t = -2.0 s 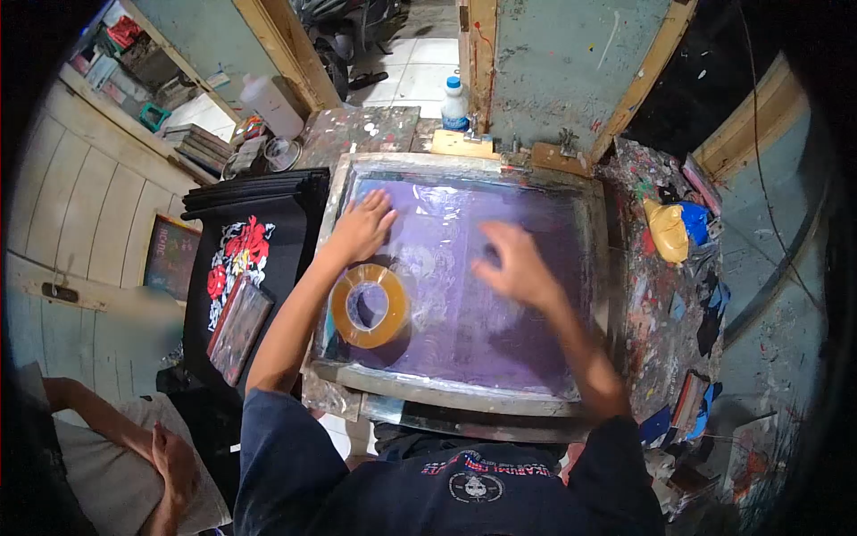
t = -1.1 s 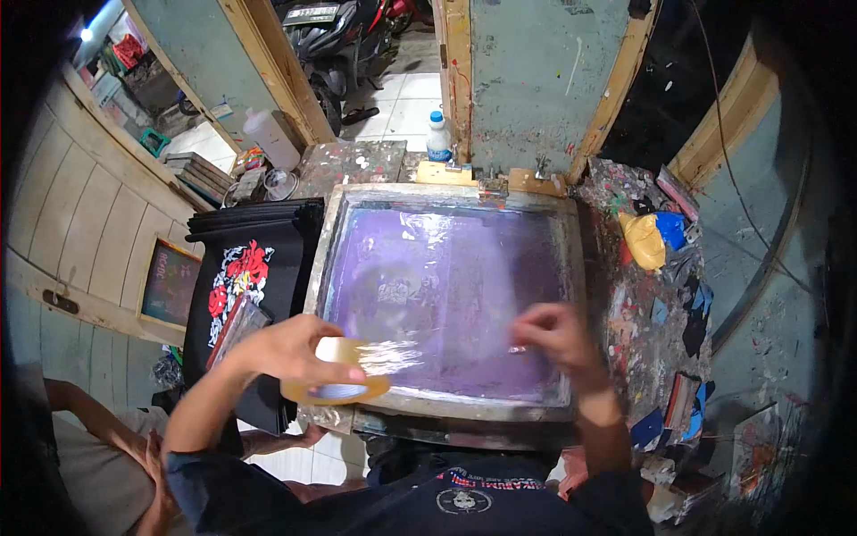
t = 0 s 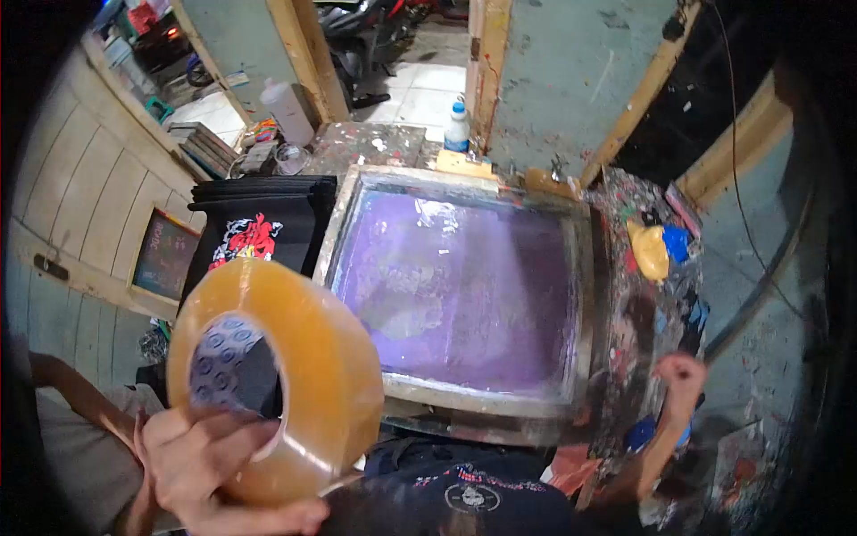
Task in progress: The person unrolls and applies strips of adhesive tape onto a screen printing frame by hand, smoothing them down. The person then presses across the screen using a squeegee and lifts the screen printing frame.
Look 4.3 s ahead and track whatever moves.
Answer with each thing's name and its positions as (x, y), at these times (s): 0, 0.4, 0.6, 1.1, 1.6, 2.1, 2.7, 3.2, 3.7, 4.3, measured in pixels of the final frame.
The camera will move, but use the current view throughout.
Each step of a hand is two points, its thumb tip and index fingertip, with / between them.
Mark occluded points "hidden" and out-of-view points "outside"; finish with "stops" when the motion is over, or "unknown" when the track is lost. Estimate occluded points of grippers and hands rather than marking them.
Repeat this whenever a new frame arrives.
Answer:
roll of clear yellowish tape: (274, 385) (365, 309) (367, 314) stops
strip of clear tape: (516, 442) (612, 344) (590, 312) (548, 216) (514, 225) (535, 207) (506, 201) (502, 204) stops
left hand: (305, 503)/(306, 456) (387, 347)/(400, 330) (391, 362)/(397, 324) (497, 318)/(526, 286) (422, 216)/(427, 212) (445, 236)/(446, 218) (426, 190)/(423, 190) (431, 193)/(424, 191) stops
right hand: (660, 369)/(662, 367) (654, 321)/(644, 307) (626, 291)/(608, 274) (566, 194)/(551, 174) (610, 208)/(602, 204) (620, 206)/(613, 200) (577, 225)/(577, 217) (572, 228)/(575, 216) (572, 225)/(584, 210) (575, 223)/(581, 188)

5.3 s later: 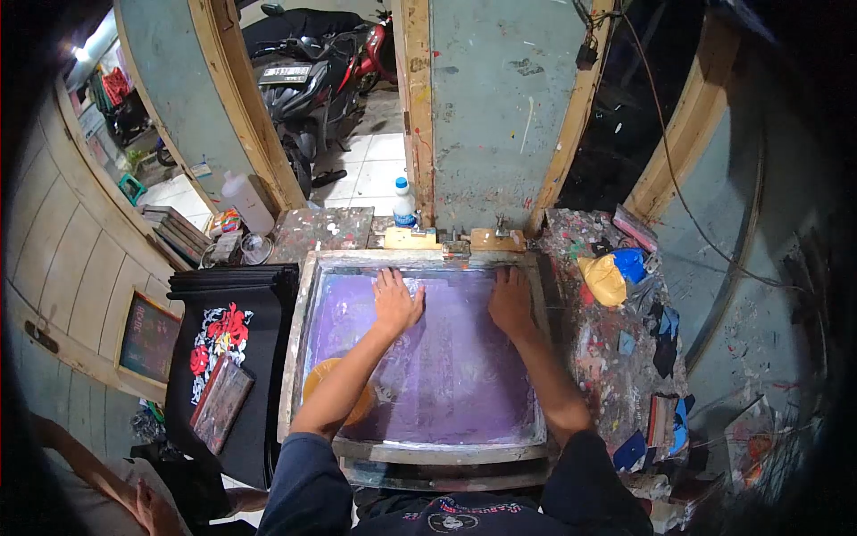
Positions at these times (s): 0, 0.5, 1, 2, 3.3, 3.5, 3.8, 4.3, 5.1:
roll of clear yellowish tape: (335, 390) (335, 390) (335, 390) (284, 374) hidden hidden (188, 361) stops
paint-stained metal squeegee with red blade: hidden hidden hidden hidden hidden hidden hidden (618, 399) (460, 358)
left hand: (422, 289)/(396, 270) (422, 317)/(395, 293) (453, 351)/(433, 328) (309, 417)/(296, 398) unknown
right hand: (498, 288)/(503, 271) (487, 327)/(500, 301) (468, 374)/(483, 341) (411, 383)/(416, 361) unknown

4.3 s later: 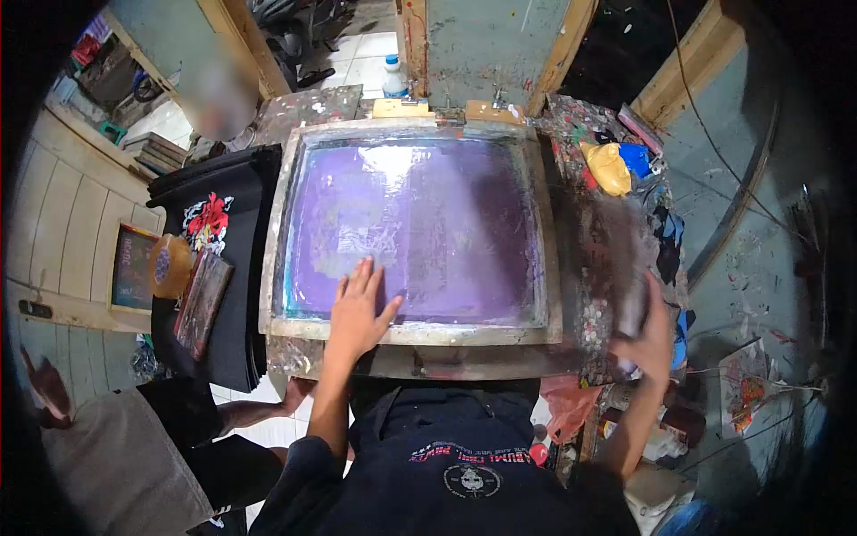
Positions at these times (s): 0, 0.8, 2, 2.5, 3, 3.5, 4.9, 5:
paint-stained metal squeegee with red blade: (629, 279) (454, 222) (518, 121) (607, 182) (498, 216) (353, 325) (169, 340) (168, 341)
left hand: (394, 298)/(377, 268) (401, 303)/(378, 269) (508, 275)/(511, 238) (528, 272)/(531, 236) (522, 267)/(524, 242) (239, 374)/(237, 365) (243, 372)/(232, 353) (285, 357)/(264, 337)
right hand: (613, 347)/(647, 275) (472, 245)/(464, 190) (554, 134)/(564, 112) (622, 197)/(623, 187) (523, 215)/(484, 214) (361, 334)/(346, 343) (180, 402)/(175, 382) (176, 401)/(174, 381)

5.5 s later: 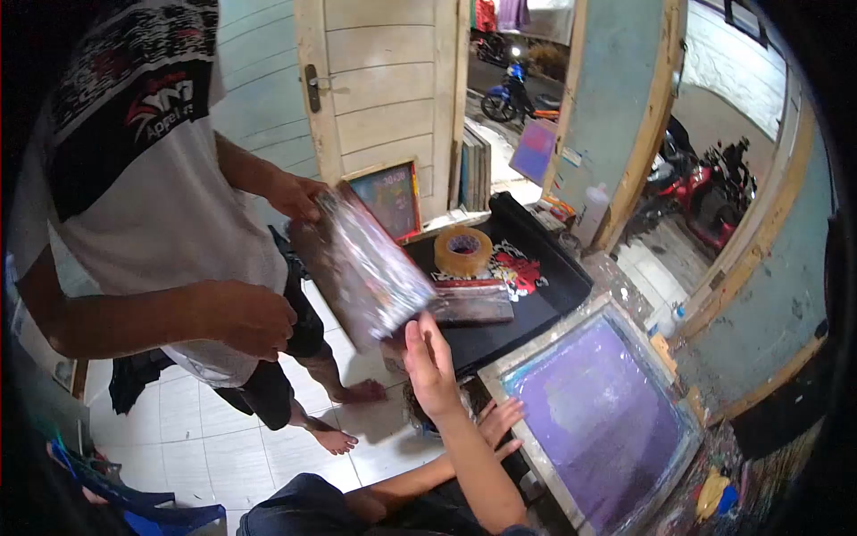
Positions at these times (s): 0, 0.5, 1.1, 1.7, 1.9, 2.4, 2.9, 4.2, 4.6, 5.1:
roll of clear yellowish tape: (463, 251) (463, 251) (463, 251) (467, 247) (510, 239) (620, 250) (604, 256) (672, 321) stops
paint-stained metal squeegee with red blade: (362, 265) (365, 152) hidden hidden hidden hidden hidden hidden hidden hidden
paint-stained metal squeegee with red blade: (471, 303) (460, 303) (613, 410) outside outside outside outside hidden hidden hidden
left hand: (515, 437)/(520, 409) (436, 317)/(409, 303) (500, 292)/(490, 256) (474, 273)/(475, 253) (513, 273)/(520, 254) (617, 270)/(623, 258) (614, 276)/(609, 255) (680, 530)/(679, 514) (529, 476)/(555, 439) (524, 465)/(545, 434)
right hand: (412, 326)/(403, 309) (492, 310)/(515, 304) (633, 451)/(632, 438) outside outside outside outside unknown

